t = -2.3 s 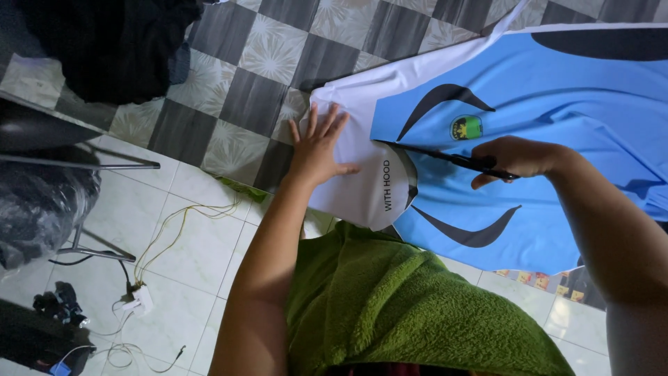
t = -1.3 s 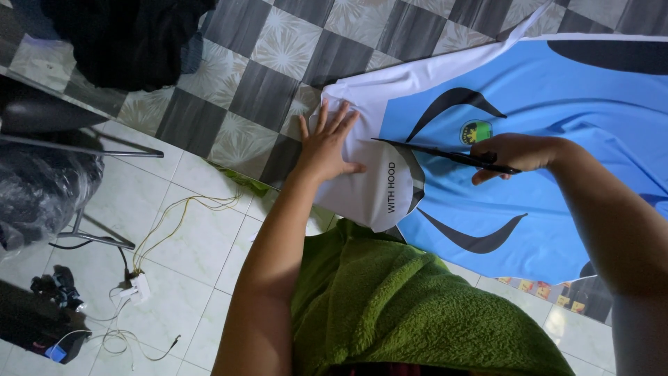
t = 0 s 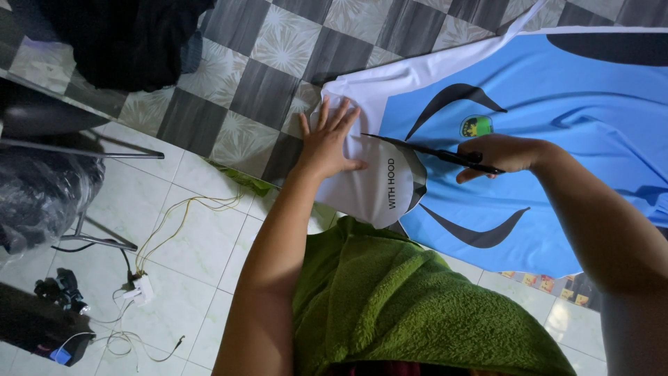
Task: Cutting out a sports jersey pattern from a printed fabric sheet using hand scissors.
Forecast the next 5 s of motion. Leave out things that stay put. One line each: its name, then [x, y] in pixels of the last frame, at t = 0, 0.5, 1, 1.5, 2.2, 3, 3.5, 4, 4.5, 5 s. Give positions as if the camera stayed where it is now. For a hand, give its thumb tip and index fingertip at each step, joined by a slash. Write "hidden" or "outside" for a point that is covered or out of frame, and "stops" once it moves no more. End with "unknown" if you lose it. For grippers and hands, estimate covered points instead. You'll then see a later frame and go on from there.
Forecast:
black-handled scissors: [438, 154] [432, 159] [383, 213] [351, 202] [347, 194] [352, 178] [355, 167] [358, 163] [358, 146] [362, 144]
blue printed jersey panel: [558, 127] [558, 127] [545, 138] [524, 140] [521, 151] stops
white fabric offcut: [363, 155] [363, 155] [350, 156] [346, 133] [352, 99] [346, 98] [345, 95] stops
left hand: [367, 167]/[358, 107] [363, 165]/[357, 107] [359, 140]/[366, 105] [359, 106]/[375, 92] [341, 138]/[335, 135] [335, 138]/[330, 136] [333, 136]/[327, 136] [335, 137]/[326, 137] [331, 137]/[324, 135] [329, 141]/[323, 137]
right hand: [459, 180]/[467, 174] [458, 207]/[471, 177] [370, 236]/[377, 247] [326, 216]/[333, 234] [328, 200]/[331, 221] [332, 188]/[337, 207] [335, 178]/[341, 197] [338, 178]/[345, 194] [340, 156]/[345, 179] [344, 157]/[348, 179]

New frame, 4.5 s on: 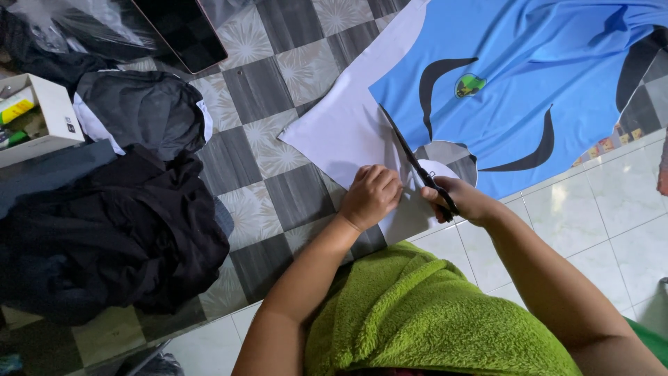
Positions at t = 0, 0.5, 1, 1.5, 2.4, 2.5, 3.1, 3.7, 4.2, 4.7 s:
black-handled scissors: [421, 171] [419, 167] [413, 160] [408, 145] [404, 136] [409, 143] [592, 113] [631, 26] [585, 147] [471, 209]
blue printed jersey panel: [530, 71] [530, 71] [530, 71] [530, 71] [530, 71] [530, 71] [576, 38] [612, 6] [593, 49] [593, 49]
white fabric offcut: [357, 141] [358, 142] [357, 143] [356, 143] [357, 141] [357, 140] [397, 184] [442, 173] [442, 178] [427, 185]
left hand: [400, 184]/[394, 188] [400, 188]/[396, 190] [403, 190]/[398, 189] [408, 193]/[399, 194] [405, 194]/[398, 193] [407, 193]/[399, 193] [445, 118]/[457, 98] [490, 87]/[498, 60] [470, 132]/[473, 123] [455, 131]/[454, 129]
right hand: [418, 191]/[430, 202] [418, 188]/[430, 201] [410, 183]/[421, 190] [406, 166]/[416, 175] [405, 158]/[417, 164] [403, 165]/[418, 173] [557, 141]/[587, 141] [620, 70]/[650, 55] [570, 154]/[568, 147] [471, 229]/[463, 243]

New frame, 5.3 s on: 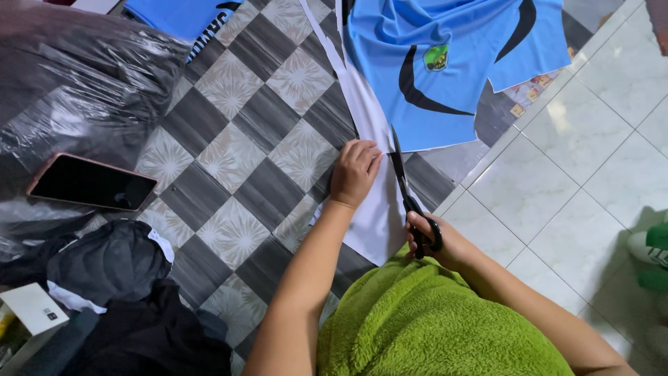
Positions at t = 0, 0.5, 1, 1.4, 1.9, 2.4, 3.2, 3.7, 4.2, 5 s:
black-handled scissors: [408, 198] [407, 195] [409, 194] [410, 194] [410, 195] [409, 193] [407, 183] [404, 169] [403, 163] [405, 154]
right hand: [408, 213]/[405, 229] [408, 209]/[406, 227] [409, 207]/[407, 225] [410, 207]/[409, 225] [409, 212]/[412, 229] [408, 208]/[411, 226] [406, 195]/[411, 217] [405, 179]/[409, 201] [406, 174]/[408, 197] [407, 162]/[411, 185]

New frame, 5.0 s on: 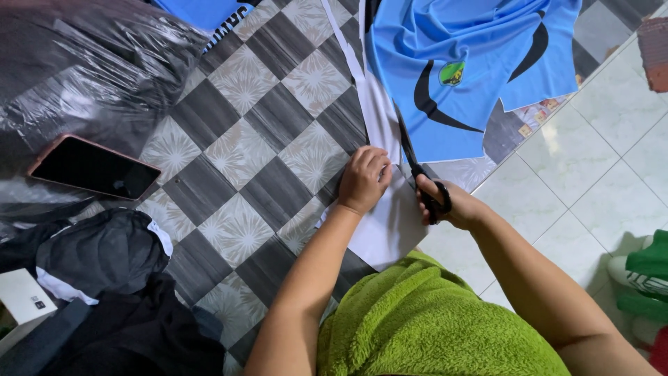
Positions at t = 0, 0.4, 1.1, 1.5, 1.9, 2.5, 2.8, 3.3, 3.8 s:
black-handled scissors: [415, 167] [415, 165] [415, 149] [421, 150] [427, 148] [431, 150] [421, 149] [414, 140] [417, 140]
white fabric offcut: [386, 219] [386, 219] [386, 218] [386, 219] [390, 218] [395, 196] stops
left hand: [389, 164]/[387, 165] [388, 165]/[386, 166] [384, 165]/[381, 167] [383, 166]/[381, 167] [385, 166]/[383, 161] [381, 135]/[370, 106] [377, 138]/[366, 108] stops
right hand: [417, 175]/[418, 198] [414, 175]/[421, 194] [416, 161]/[424, 180] [420, 166]/[431, 178] [427, 162]/[437, 177] [433, 161]/[440, 178] [422, 162]/[431, 176] [412, 155]/[425, 170] [415, 156]/[433, 169]

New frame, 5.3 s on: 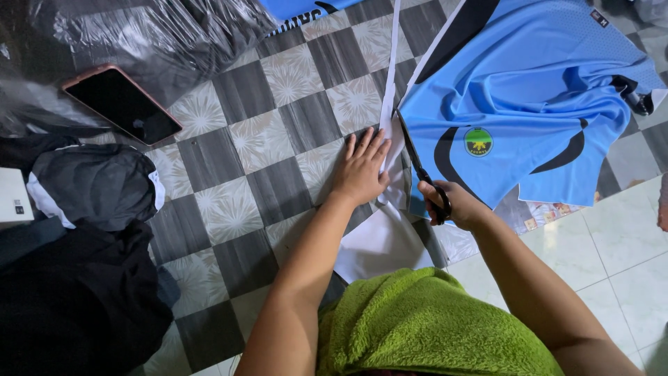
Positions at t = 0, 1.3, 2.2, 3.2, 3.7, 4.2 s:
black-handled scissors: [421, 171] [424, 171] [495, 198] [611, 133] [488, 200] [551, 94]
blue printed jersey panel: [524, 94] [524, 94] [524, 94] [561, 116] [466, 117] [370, 138]
white fabric offcut: [383, 230] [383, 230] [394, 317] [499, 335] [574, 348] [574, 348]
left hand: [384, 175]/[390, 142] [380, 173]/[385, 141] [375, 320]/[382, 314] [476, 250]/[489, 241] [264, 134]/[260, 124] [412, 202]/[395, 178]
right hand: [416, 181]/[425, 203] [417, 187]/[430, 202] [476, 233]/[487, 229] [612, 178]/[632, 158] [496, 231]/[483, 205] [543, 134]/[548, 119]

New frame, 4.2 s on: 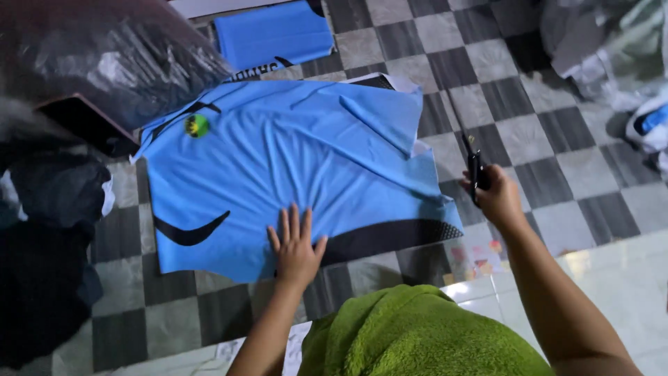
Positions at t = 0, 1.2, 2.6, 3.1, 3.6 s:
black-handled scissors: [469, 151] [415, 156] hidden hidden hidden
blue printed jersey panel: [292, 172] [276, 219] [350, 271] [357, 89] outside
left hand: [323, 236]/[309, 211] [292, 328]/[257, 326] [276, 370]/[251, 355] [113, 4]/[118, 2] unknown
right hand: [462, 188]/[468, 175] [434, 169]/[431, 153] [610, 143]/[573, 123] unknown

